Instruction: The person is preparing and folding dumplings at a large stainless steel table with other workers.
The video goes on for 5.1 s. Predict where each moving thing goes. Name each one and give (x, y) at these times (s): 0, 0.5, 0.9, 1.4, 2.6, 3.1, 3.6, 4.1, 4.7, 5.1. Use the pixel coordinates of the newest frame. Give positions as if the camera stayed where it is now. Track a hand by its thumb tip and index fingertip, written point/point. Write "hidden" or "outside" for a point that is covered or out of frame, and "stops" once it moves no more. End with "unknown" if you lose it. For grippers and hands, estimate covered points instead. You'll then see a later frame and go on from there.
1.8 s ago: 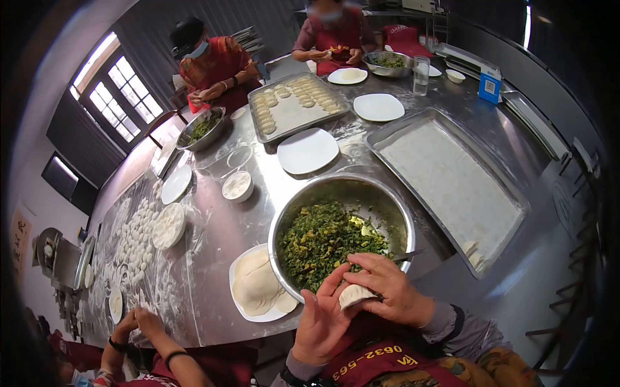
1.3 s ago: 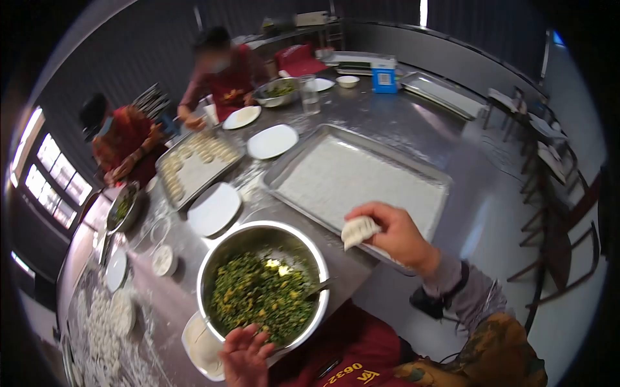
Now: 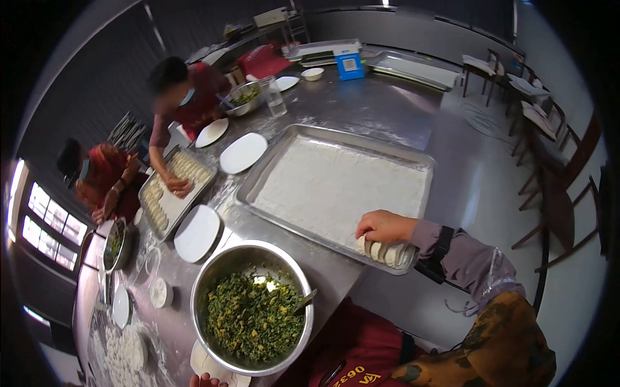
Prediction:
dumpling wrapper with green filling: hidden hidden hidden (210, 374) (211, 379) (223, 362) (227, 339) (214, 350) (218, 361) (228, 354)
flat metal filling spatula: (304, 302) (304, 302) (304, 302) (304, 302) (276, 302) (272, 297) (241, 334) (242, 352) (273, 315) (265, 310)
left hand: outside/(195, 374) (196, 381)/(192, 379) (211, 378)/(199, 369) (215, 386)/(203, 378) (203, 384)/(198, 372) (205, 374)/(213, 353) (199, 352)/(222, 325) (190, 366)/(205, 340) (199, 375)/(207, 353) (207, 366)/(217, 345)
right hand: (369, 237)/(360, 236) (371, 235)/(362, 234) (349, 261)/(334, 257) (331, 286)/(310, 271) (275, 301)/(273, 297) (270, 292)/(264, 293) (268, 341)/(249, 339) (273, 363)/(257, 361) (273, 312)/(273, 311) (272, 304)/(268, 301)

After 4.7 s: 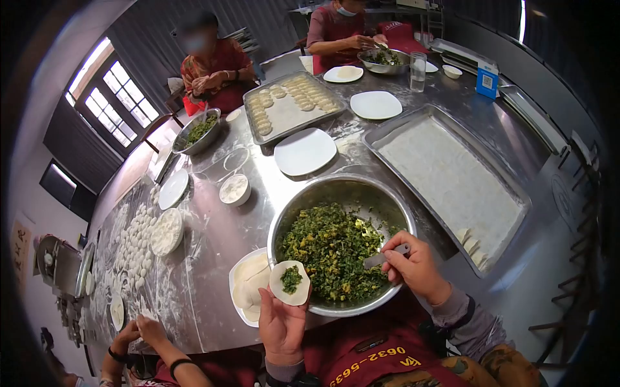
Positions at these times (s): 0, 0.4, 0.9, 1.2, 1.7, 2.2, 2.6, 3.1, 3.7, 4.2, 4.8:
dumpling wrapper with green filling: (290, 282) (309, 279) (315, 272) (312, 275) (313, 278) (332, 290) (352, 297) (349, 297) (337, 293) (340, 291) (342, 293)
flat metal filling spatula: (384, 256) (388, 246) (337, 282) (348, 271) (369, 265) (392, 261) (412, 261) stops
left hand: (258, 289)/(279, 268) (278, 283)/(299, 264) (275, 274)/(308, 253) (270, 279)/(305, 257) (271, 283)/(305, 260) (288, 288)/(325, 269) (310, 289)/(349, 274) (361, 311)/(352, 276) (341, 308)/(325, 277) (343, 299)/(334, 279) (347, 297)/(342, 278)
right hand: (386, 253)/(384, 252) (400, 243)/(394, 239) (368, 310)/(352, 304) (387, 271)/(376, 266) (390, 255)/(379, 252) (403, 271)/(399, 253) (380, 306)/(374, 299) (358, 293)/(361, 285) (362, 297)/(359, 285) (361, 296)/(365, 288) (363, 293)/(365, 286)

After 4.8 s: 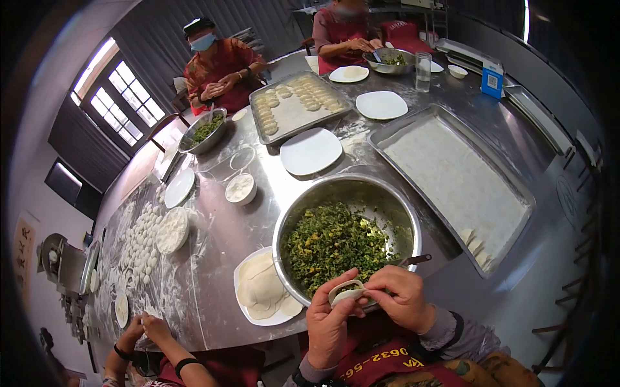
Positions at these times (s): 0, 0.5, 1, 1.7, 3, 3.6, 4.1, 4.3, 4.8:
dumpling wrapper with green filling: (346, 292) (349, 293) (356, 296) (359, 294) (351, 285) (355, 290) (352, 293) (355, 294) (354, 288)
left hand: (350, 297)/(346, 277) (346, 295)/(346, 275) (360, 300)/(358, 278) (363, 301)/(363, 279) (348, 292)/(344, 267) (357, 298)/(352, 270) (352, 298)/(349, 272) (359, 301)/(357, 274) (358, 301)/(343, 269)
right hand: (366, 293)/(369, 286) (370, 292)/(369, 285) (369, 292)/(373, 284) (369, 292)/(372, 286) (363, 289)/(365, 281) (358, 291)/(359, 280) (354, 295)/(358, 287) (356, 297)/(358, 289) (352, 292)/(356, 284)

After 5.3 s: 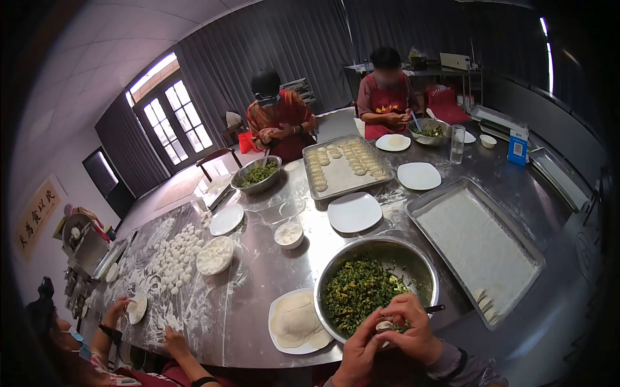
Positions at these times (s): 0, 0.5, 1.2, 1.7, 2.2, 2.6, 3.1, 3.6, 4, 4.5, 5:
dumpling wrapper with green filling: (386, 328) (390, 340) (390, 336) (385, 328) (387, 323) (386, 326) (383, 322) (382, 326) stops
left hand: (381, 336)/(376, 309) (385, 338)/(383, 311) (388, 333)/(386, 317) (389, 330)/(384, 309) (374, 317)/(388, 303) (364, 317)/(387, 308) (363, 316)/(388, 306) (370, 321)/(386, 308) (370, 315)/(381, 313) (375, 315)/(386, 313) (372, 318)/(389, 312)
right hand: (380, 331)/(383, 320) (384, 335)/(379, 325) (387, 332)/(382, 324) (387, 324)/(384, 317) (389, 316)/(385, 305) (391, 318)/(385, 311) (395, 313)/(387, 302) (392, 317)/(383, 309) (391, 319)/(381, 310) (390, 321)/(381, 313) (393, 321)/(384, 316)

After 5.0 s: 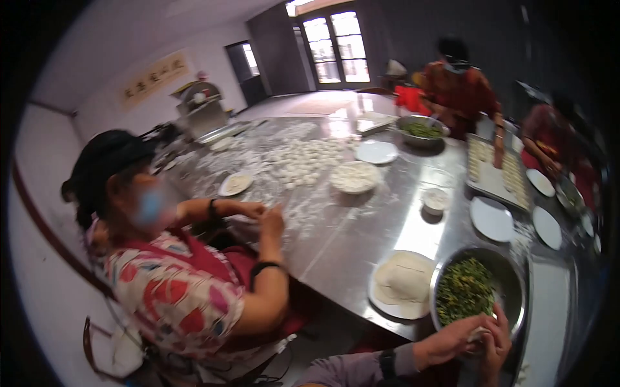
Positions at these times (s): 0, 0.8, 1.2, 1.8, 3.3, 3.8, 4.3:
dumpling wrapper with green filling: (478, 335) (490, 326) hidden hidden (527, 352) stops
left hand: (482, 318)/(493, 323) (482, 322)/(491, 336) (487, 320)/(492, 341) (483, 321)/(490, 340) (451, 296)/(464, 298) (445, 290)/(457, 291) (414, 267)/(419, 264)
right hand: (487, 333)/(484, 324) (477, 347)/(477, 338) (471, 353)/(474, 349) (472, 357)/(475, 346) (528, 353)/(531, 346) (528, 356)/(529, 349) (528, 354)/(528, 351)

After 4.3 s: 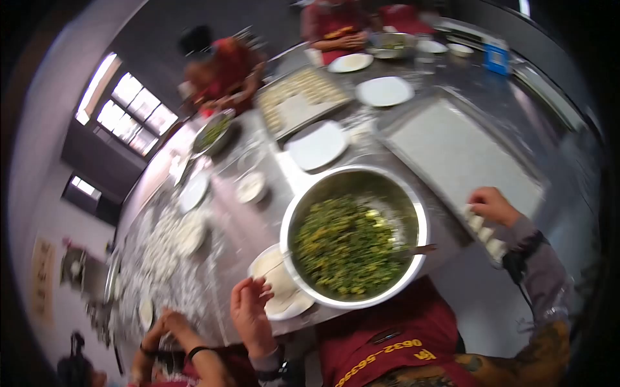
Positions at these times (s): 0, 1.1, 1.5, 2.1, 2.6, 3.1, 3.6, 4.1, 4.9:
round dumpling wrapper: hidden (281, 266) (262, 258) (241, 285) (259, 291) (278, 291) (286, 289) (312, 285) (326, 267)
flat metal filling spatula: (417, 251) (411, 256) (395, 256) (389, 266) (407, 254) (385, 260) (376, 223) (394, 236) (349, 276)
left hand: (243, 288)/(249, 279) (285, 262)/(275, 260) (252, 250)/(255, 252) (232, 293)/(231, 283) (246, 295)/(245, 282) (272, 294)/(265, 278) (258, 296)/(275, 275) (283, 293)/(304, 272) (287, 270)/(325, 247)
right hand: (473, 210)/(471, 207) (422, 264)/(420, 249) (394, 262)/(392, 254) (387, 275)/(384, 255) (418, 255)/(419, 230) (387, 264)/(387, 259) (386, 223)/(379, 221) (396, 226)/(389, 231) (375, 304)/(358, 296)

